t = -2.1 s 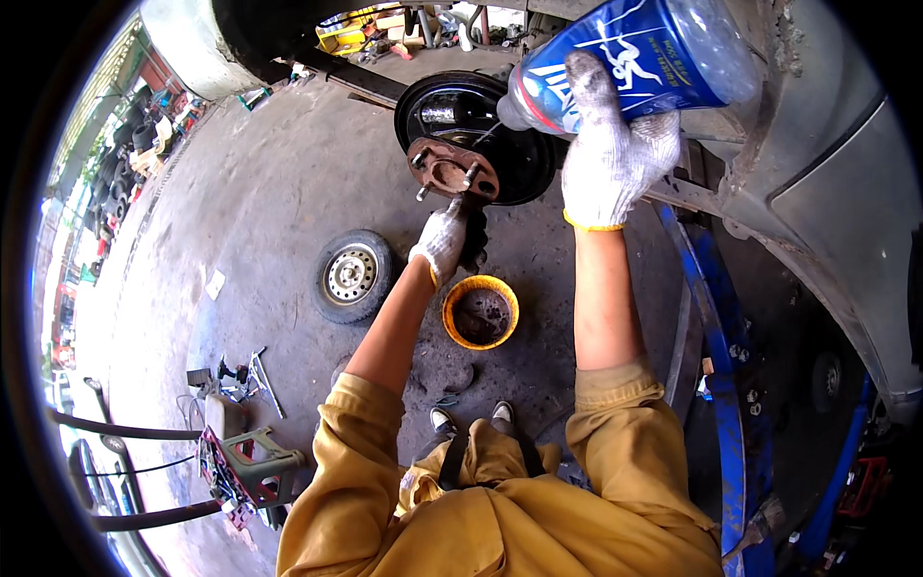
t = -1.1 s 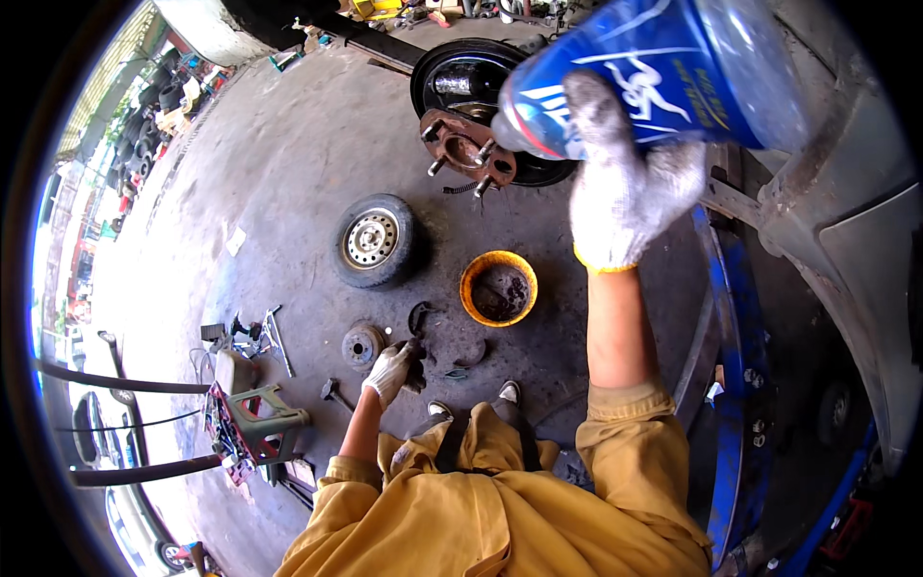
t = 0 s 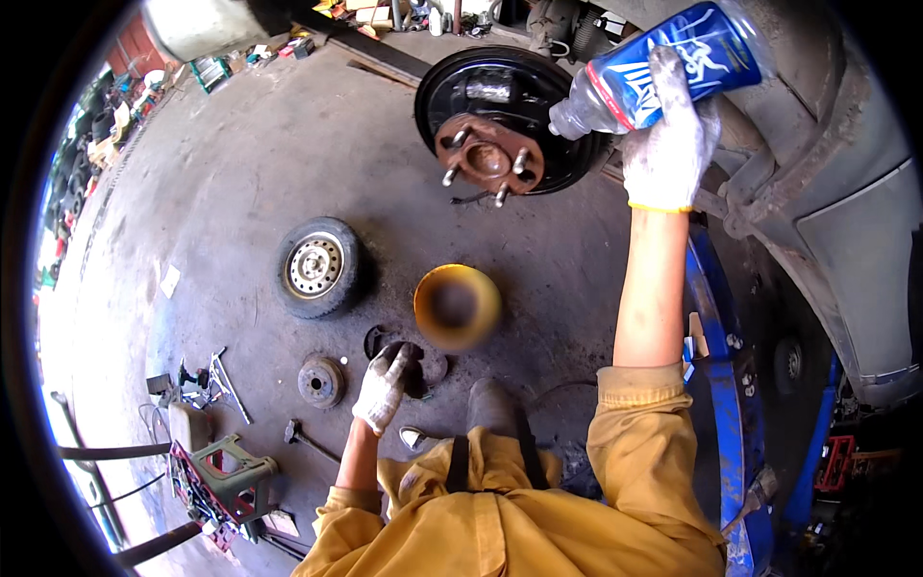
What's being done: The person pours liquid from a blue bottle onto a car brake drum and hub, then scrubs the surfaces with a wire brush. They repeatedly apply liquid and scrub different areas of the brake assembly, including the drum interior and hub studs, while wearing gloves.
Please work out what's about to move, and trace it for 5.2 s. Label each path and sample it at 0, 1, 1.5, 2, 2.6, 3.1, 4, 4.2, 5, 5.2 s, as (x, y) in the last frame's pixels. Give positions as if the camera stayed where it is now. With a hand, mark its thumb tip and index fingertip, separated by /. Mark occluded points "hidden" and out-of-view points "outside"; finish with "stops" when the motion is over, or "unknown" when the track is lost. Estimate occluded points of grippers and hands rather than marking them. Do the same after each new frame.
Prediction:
blue-labelled plastic bottle: (666, 69) (680, 118) (680, 132) (647, 79) (593, 111) (633, 167) (664, 257) (658, 261) (646, 268) (669, 273)
left hand: (413, 346)/(425, 354) (669, 172)/(650, 161) (680, 190)/(661, 161) (664, 189)/(652, 145) (515, 210)/(549, 191) (557, 253)/(583, 234) (619, 237)/(636, 228) (624, 252)/(631, 231) (612, 255)/(618, 236) (633, 253)/(642, 237)
right hand: (663, 57)/(677, 44) (702, 122)/(653, 131) (715, 121)/(667, 124) (691, 63)/(635, 37) (561, 134)/(665, 106) (571, 171)/(642, 135) (667, 275)/(697, 250) (653, 274)/(683, 249) (643, 286)/(665, 259) (660, 297)/(682, 271)

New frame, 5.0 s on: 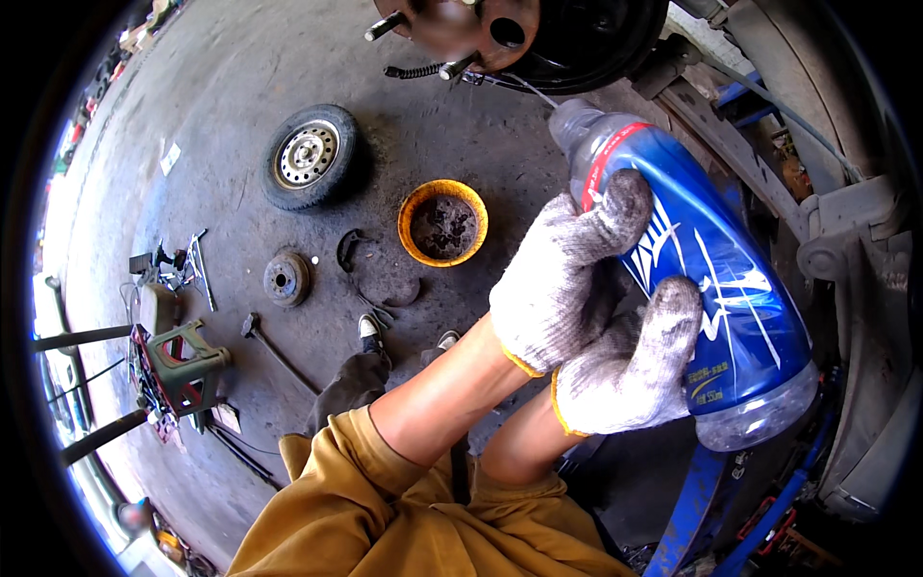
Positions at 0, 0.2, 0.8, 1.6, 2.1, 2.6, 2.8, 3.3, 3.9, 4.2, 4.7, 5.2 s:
blue-labelled plastic bottle: (692, 260) (731, 288) (799, 307) (875, 322) (743, 267) (722, 240) (717, 226) (719, 217) (753, 214) (730, 212) (697, 230) (491, 356)
left hand: (635, 210)/(657, 182) (680, 221)/(702, 199) (743, 186)/(768, 202) (828, 145)/(840, 176) (664, 157)/(690, 162) (662, 161)/(670, 146) (655, 150)/(658, 133) (643, 144)/(660, 136) (667, 138)/(701, 110) (637, 128)/(674, 124) (635, 159)/(647, 160) (457, 331)/(477, 307)
right hand: (676, 295)/(727, 257) (701, 328)/(749, 291) (762, 352)/(835, 332) (831, 403)/(894, 365) (721, 291)/(789, 267) (711, 267)/(754, 233) (708, 241)/(736, 213) (729, 236)/(743, 214) (748, 248)/(752, 225) (749, 246)/(750, 225) (715, 276)/(728, 246) (496, 436)/(540, 379)

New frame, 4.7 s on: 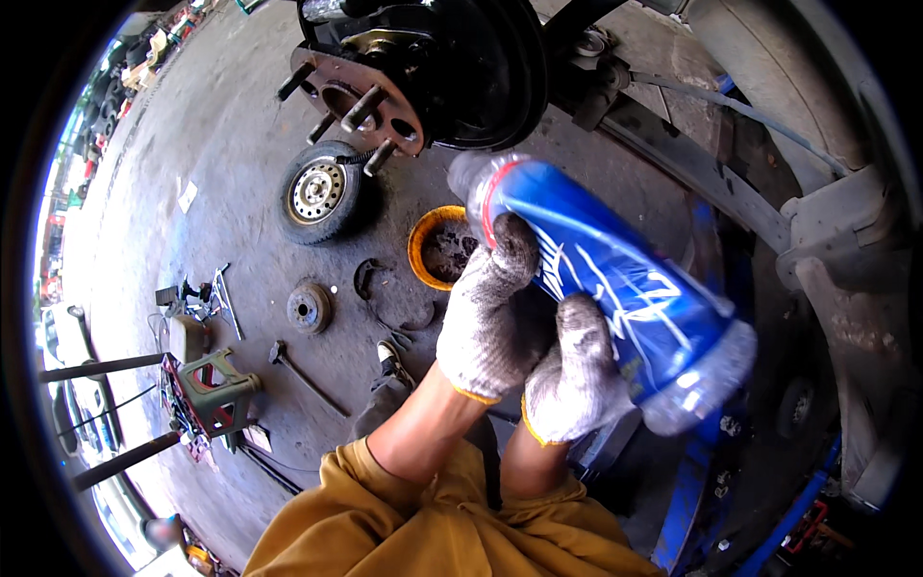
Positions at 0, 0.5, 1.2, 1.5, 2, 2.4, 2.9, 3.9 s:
blue-labelled plastic bottle: (606, 281) (464, 387) (342, 365) (317, 335) (292, 378) (281, 405) (297, 424) (259, 394)
wide wooden-handled brush: outside outside outside outside outside (476, 398) (280, 369) (221, 356)
left hand: (511, 237)/(557, 215) (428, 368)/(453, 344) (347, 362)/(334, 334) (327, 336)/(320, 303) (301, 380)/(287, 353) (289, 409)/(277, 384) (293, 444)/(305, 408) (252, 407)/(252, 369)
right hand: (612, 332)/(670, 279) (471, 455)/(515, 404) (479, 486)/(510, 475) outside outside (455, 455)/(470, 456) (319, 419)/(315, 397) (375, 33)/(397, 23)

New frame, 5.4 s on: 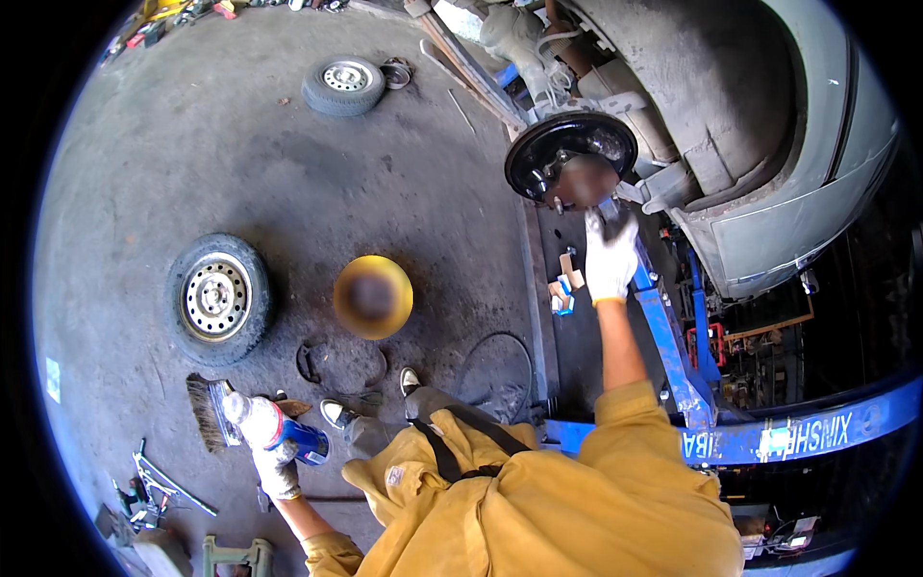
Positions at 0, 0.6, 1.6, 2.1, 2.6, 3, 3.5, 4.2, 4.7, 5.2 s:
blue-labelled plastic bottle: (278, 430) (292, 424) (322, 419) (321, 411) (326, 407) (334, 397) (372, 393) (510, 376) (526, 376) (520, 376)
wide wooden-handled brush: (225, 413) (241, 399) (275, 392) (275, 383) (277, 381) (281, 372) (313, 372) (498, 297) (505, 301) (493, 307)
left hand: (283, 441)/(264, 411) (300, 439)/(280, 408) (328, 426)/(310, 410) (329, 419)/(311, 403) (333, 414)/(315, 399) (339, 402)/(321, 385) (379, 396)/(364, 376) (526, 405)/(497, 348) (542, 409)/(513, 350) (532, 407)/(505, 350)
right hand: (588, 214)/(618, 211) (605, 207)/(581, 212) (612, 176)/(628, 179) (611, 176)/(627, 177) (609, 175)/(619, 178) (601, 177)/(610, 180) (577, 183)/(592, 189) (541, 321)/(544, 299) (609, 242)/(616, 226) (607, 153)/(610, 141)

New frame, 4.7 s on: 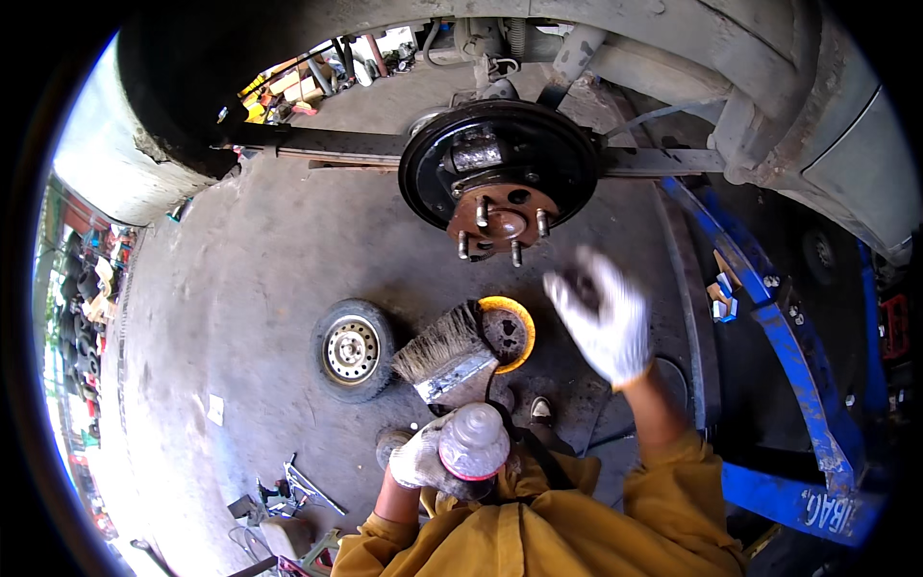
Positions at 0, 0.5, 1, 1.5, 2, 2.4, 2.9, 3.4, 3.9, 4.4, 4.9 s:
blue-labelled plastic bottle: (473, 450) (477, 448) (490, 440) (496, 441) (487, 442) (499, 443) (511, 445) (508, 448) (534, 441) (527, 444) (524, 415)
wide wooden-handled brush: (453, 369) (428, 372) (436, 354) (435, 363) (413, 368) (420, 369) (429, 378) (414, 387) (425, 383) (432, 393) (457, 480)
left hand: (468, 490)/(478, 419) (469, 484)/(477, 417) (485, 469)/(492, 409) (491, 455)/(508, 417) (474, 452)/(493, 416) (487, 472)/(505, 414) (499, 493)/(519, 424) (500, 497)/(515, 423) (506, 496)/(544, 408) (506, 497)/(542, 411) (486, 353)/(556, 355)
right hand: (544, 282)/(560, 252) (502, 154)/(515, 129) (503, 162)/(510, 127) (520, 153)/(520, 125) (506, 156)/(514, 123) (508, 158)/(515, 128) (516, 156)/(517, 127) (527, 150)/(518, 126) (527, 149)/(517, 126) (530, 145)/(514, 122) (536, 143)/(517, 122)

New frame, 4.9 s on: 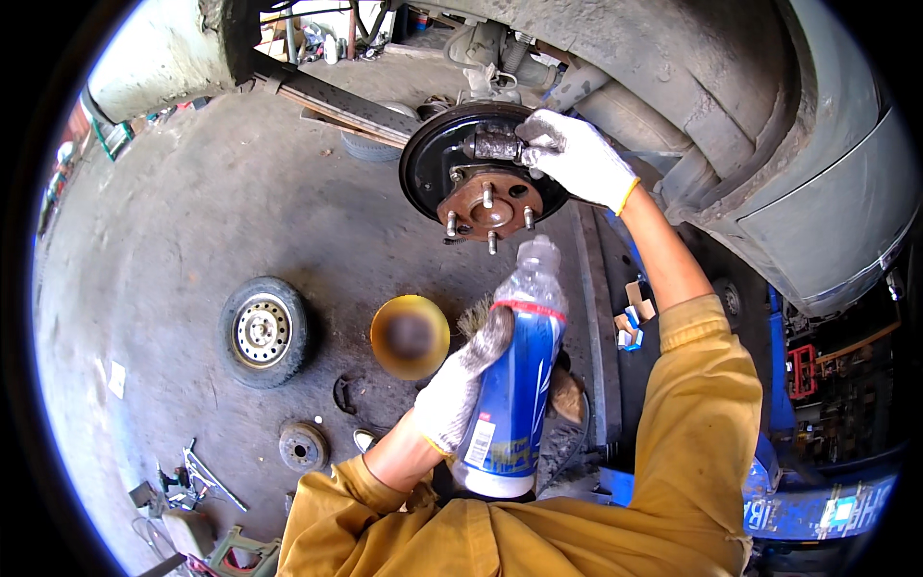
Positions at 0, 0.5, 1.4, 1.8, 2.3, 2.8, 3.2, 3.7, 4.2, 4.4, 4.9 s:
blue-labelled plastic bottle: (516, 378) (501, 328) (542, 395) (517, 348) (592, 340) (622, 325) (613, 325) (601, 304) (544, 299) (530, 295) (484, 293)
wide wooden-handled brush: (560, 387) (551, 335) (749, 400) (745, 421) stops
left hand: (496, 314)/(540, 328) (481, 256)/(518, 279) (539, 392)/(540, 370) (514, 345)/(513, 327) (571, 312)/(599, 316) (544, 320)/(556, 320) (505, 141)/(527, 150) (525, 133)/(529, 143) (531, 141)/(532, 144) (532, 149)/(529, 146) (514, 151)/(514, 144)
right hand: (534, 153)/(521, 131) (546, 154)/(541, 129) (711, 445)/(709, 436) (728, 456)/(728, 454) (561, 409)/(606, 388) (622, 373)/(647, 356) (626, 371)/(659, 342) (570, 336)/(647, 314) (523, 333)/(552, 294) (523, 325)/(533, 291) (504, 330)/(484, 296)

